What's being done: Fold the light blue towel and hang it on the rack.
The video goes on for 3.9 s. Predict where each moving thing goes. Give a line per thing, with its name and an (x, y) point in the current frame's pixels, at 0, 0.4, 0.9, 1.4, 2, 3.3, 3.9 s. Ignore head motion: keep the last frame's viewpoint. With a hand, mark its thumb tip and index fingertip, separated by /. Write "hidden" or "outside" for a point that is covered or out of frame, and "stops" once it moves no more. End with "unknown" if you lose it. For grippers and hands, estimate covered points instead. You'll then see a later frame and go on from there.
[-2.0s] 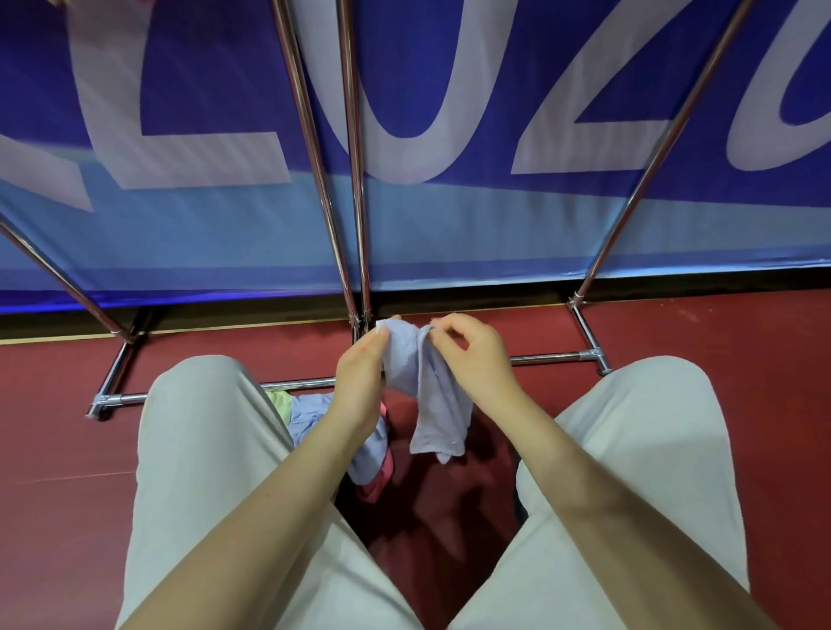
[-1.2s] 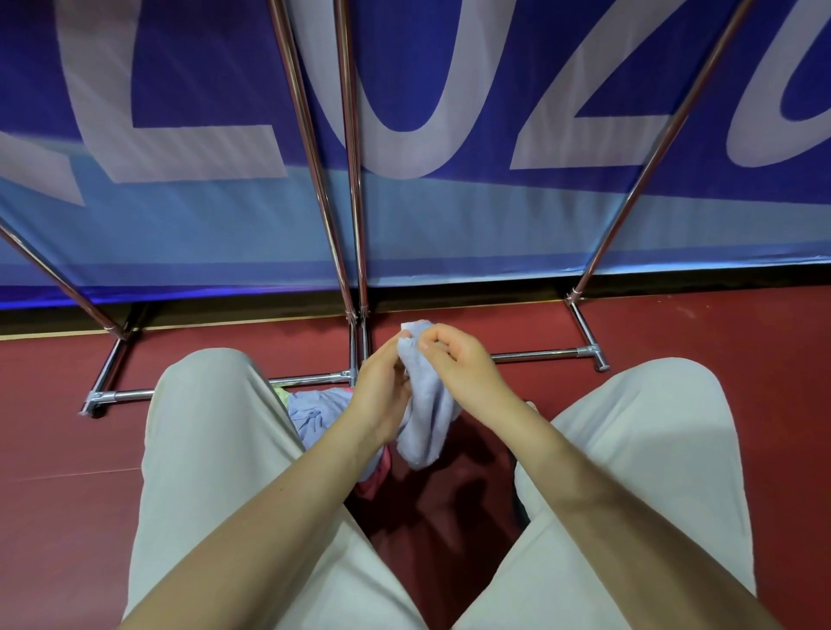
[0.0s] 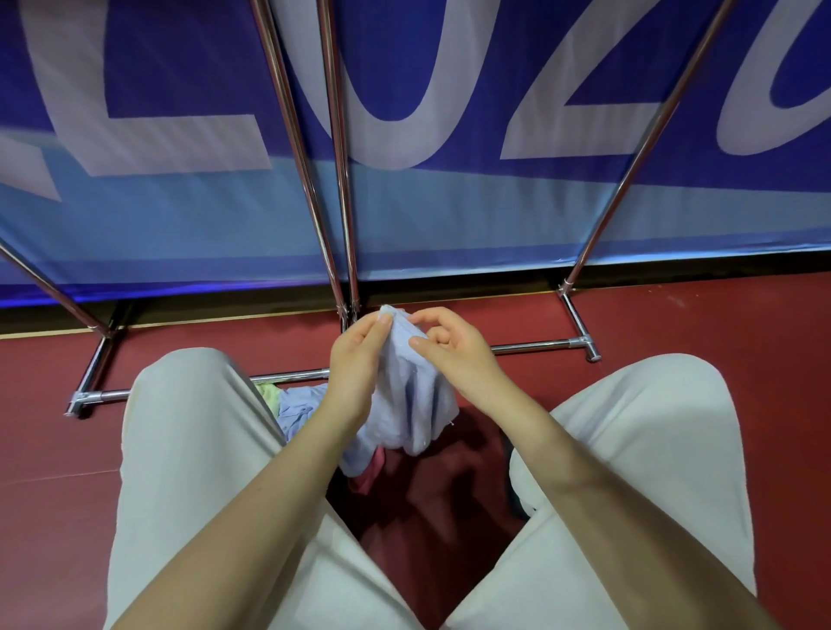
light blue towel: (409, 386) (390, 390) (330, 380) (316, 368) (306, 378) (325, 384) (350, 364)
left hand: (390, 317)/(410, 318) (346, 306)/(366, 307) (244, 282)/(259, 271) (298, 290)/(315, 290) (223, 292)/(243, 286) (161, 321)/(172, 340) (194, 321)/(218, 329)
right hand: (409, 340)/(406, 324) (416, 360)/(414, 366) (414, 418)/(429, 428) (349, 425)/(356, 388) (375, 435)/(387, 439) (451, 336)/(460, 327) (482, 310)/(489, 321)

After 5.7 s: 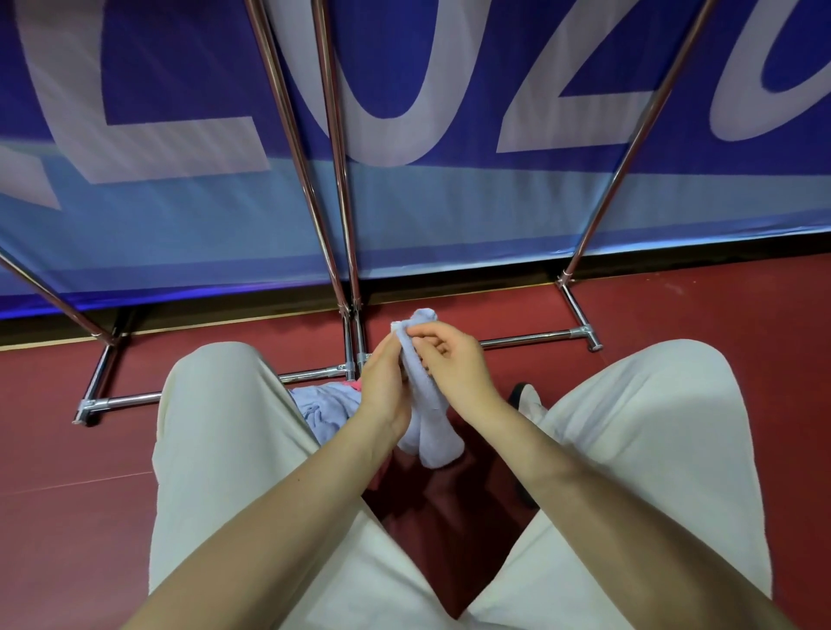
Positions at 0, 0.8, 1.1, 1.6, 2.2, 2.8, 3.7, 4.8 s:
light blue towel: (426, 396) (412, 419) (407, 420) (409, 424) (384, 393) (403, 385) (410, 386) (388, 362)
left hand: (412, 332)/(429, 331) (390, 348)/(408, 368) (404, 355)/(426, 360) (389, 351)/(408, 366) (361, 317)/(365, 342) (381, 328)/(391, 345) (355, 317)/(368, 330) (371, 317)/(392, 326)
right hand: (413, 339)/(403, 334) (401, 350)/(403, 351) (396, 342)/(394, 352) (408, 343)/(401, 347) (420, 359)/(421, 360) (443, 362)/(455, 361) (466, 328)/(469, 337) (395, 334)/(411, 303)

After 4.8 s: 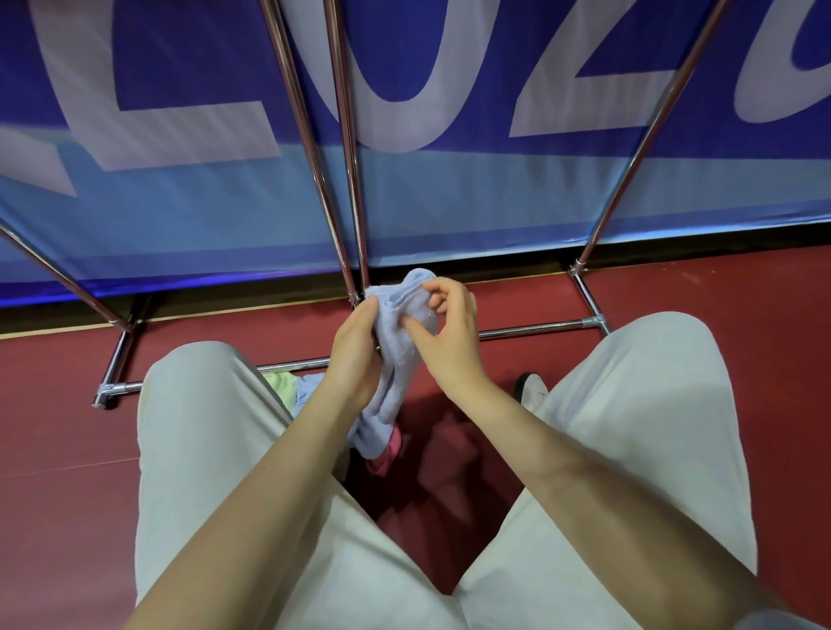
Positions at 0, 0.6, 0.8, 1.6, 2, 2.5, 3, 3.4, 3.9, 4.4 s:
light blue towel: (397, 348) (430, 374) (420, 360) (378, 318) (403, 198) outside outside outside outside outside
left hand: (380, 303)/(402, 312) (407, 312)/(427, 313) (389, 302)/(409, 300) (289, 262)/(302, 253) (267, 145)/(253, 99) outside outside outside outside outside
right hand: (404, 319)/(421, 289) (427, 305)/(438, 303) (419, 323)/(427, 315) (437, 327)/(439, 334) (446, 143)/(445, 149) outside outside outside outside outside

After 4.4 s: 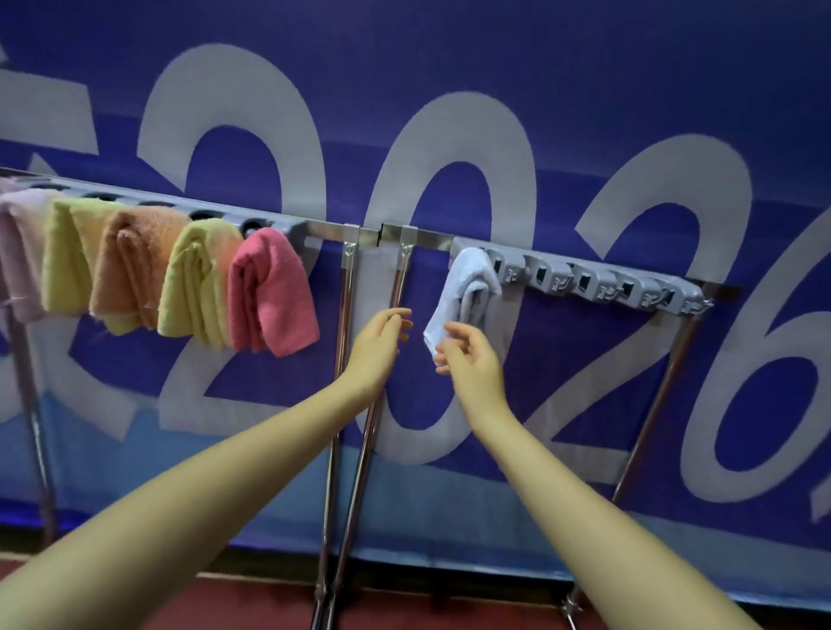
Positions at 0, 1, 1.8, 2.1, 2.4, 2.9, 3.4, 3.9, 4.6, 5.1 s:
left hand: (395, 319)/(412, 314) outside outside outside outside outside outside (271, 614)/(281, 608) outside outside
right hand: (448, 343)/(441, 328) outside outside outside outside outside outside outside outside outside

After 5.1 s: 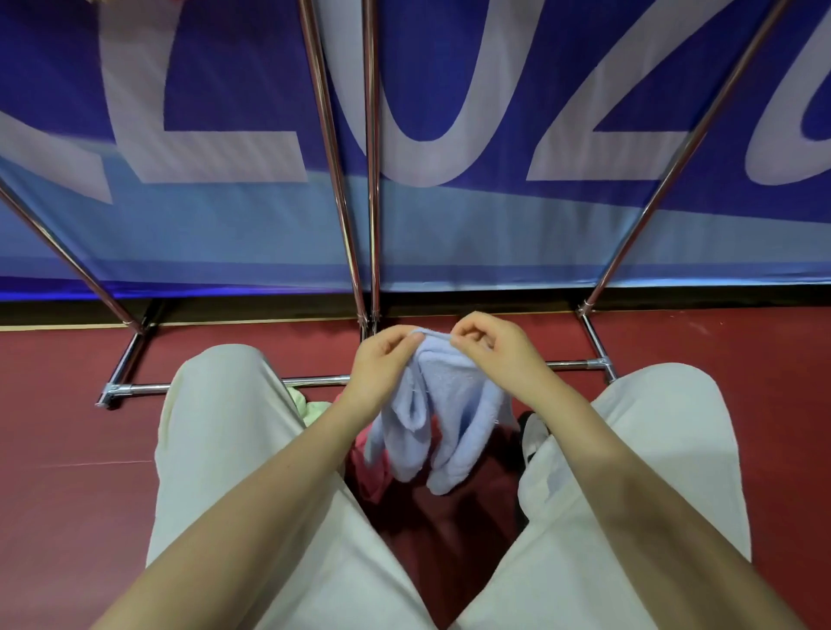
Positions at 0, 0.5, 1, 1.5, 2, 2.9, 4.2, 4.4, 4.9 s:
light blue towel: (439, 405) (411, 387) (384, 381) (384, 363) (434, 392) (456, 370) (430, 388) (426, 379) (439, 440)
left hand: (418, 335)/(430, 338) (359, 319)/(371, 328) (281, 301)/(292, 306) (276, 314)/(286, 320) (376, 330)/(385, 339) (382, 356)/(387, 360) (390, 362)/(374, 376) (373, 346)/(366, 359) (395, 350)/(402, 355)
right hand: (456, 339)/(453, 342) (479, 380)/(485, 391) (493, 396)/(502, 411) (521, 356)/(519, 364) (481, 337)/(477, 343) (531, 336)/(530, 346) (474, 340)/(469, 345) (488, 342)/(482, 347) (503, 341)/(482, 337)

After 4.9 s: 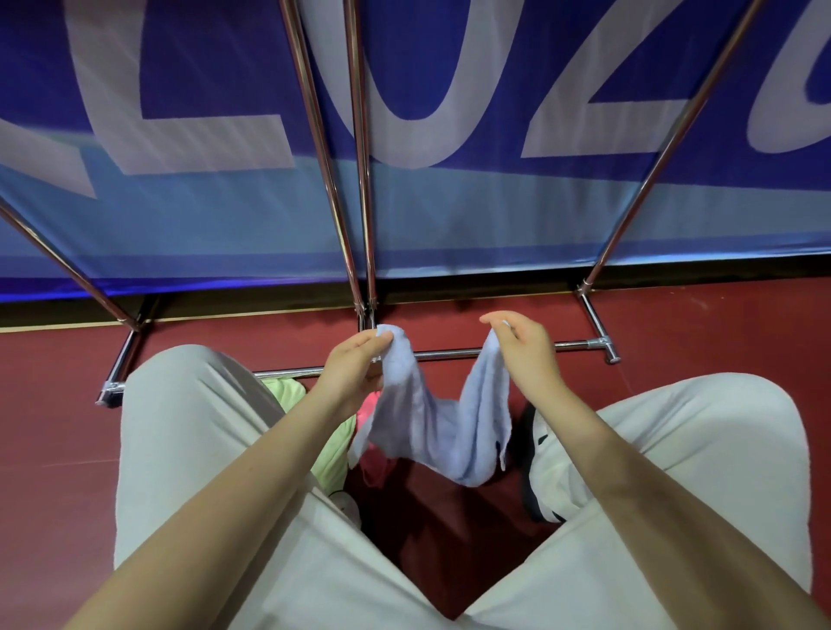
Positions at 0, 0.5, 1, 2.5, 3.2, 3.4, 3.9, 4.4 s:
light blue towel: (439, 426) (430, 375) (442, 375) (421, 363) (387, 392) (371, 390) (366, 372) (383, 374)
left hand: (390, 337)/(398, 342) (422, 316)/(438, 313) (426, 307)/(443, 311) (406, 295)/(425, 302) (318, 295)/(330, 289) (274, 287)/(281, 279) (266, 285)/(274, 276) (298, 285)/(306, 274)
right hand: (501, 324)/(479, 320) (452, 314)/(442, 307) (445, 295)/(440, 297) (435, 330)/(436, 311) (444, 378)/(442, 381) (439, 383)/(436, 387) (463, 375)/(464, 358) (487, 375)/(494, 375)

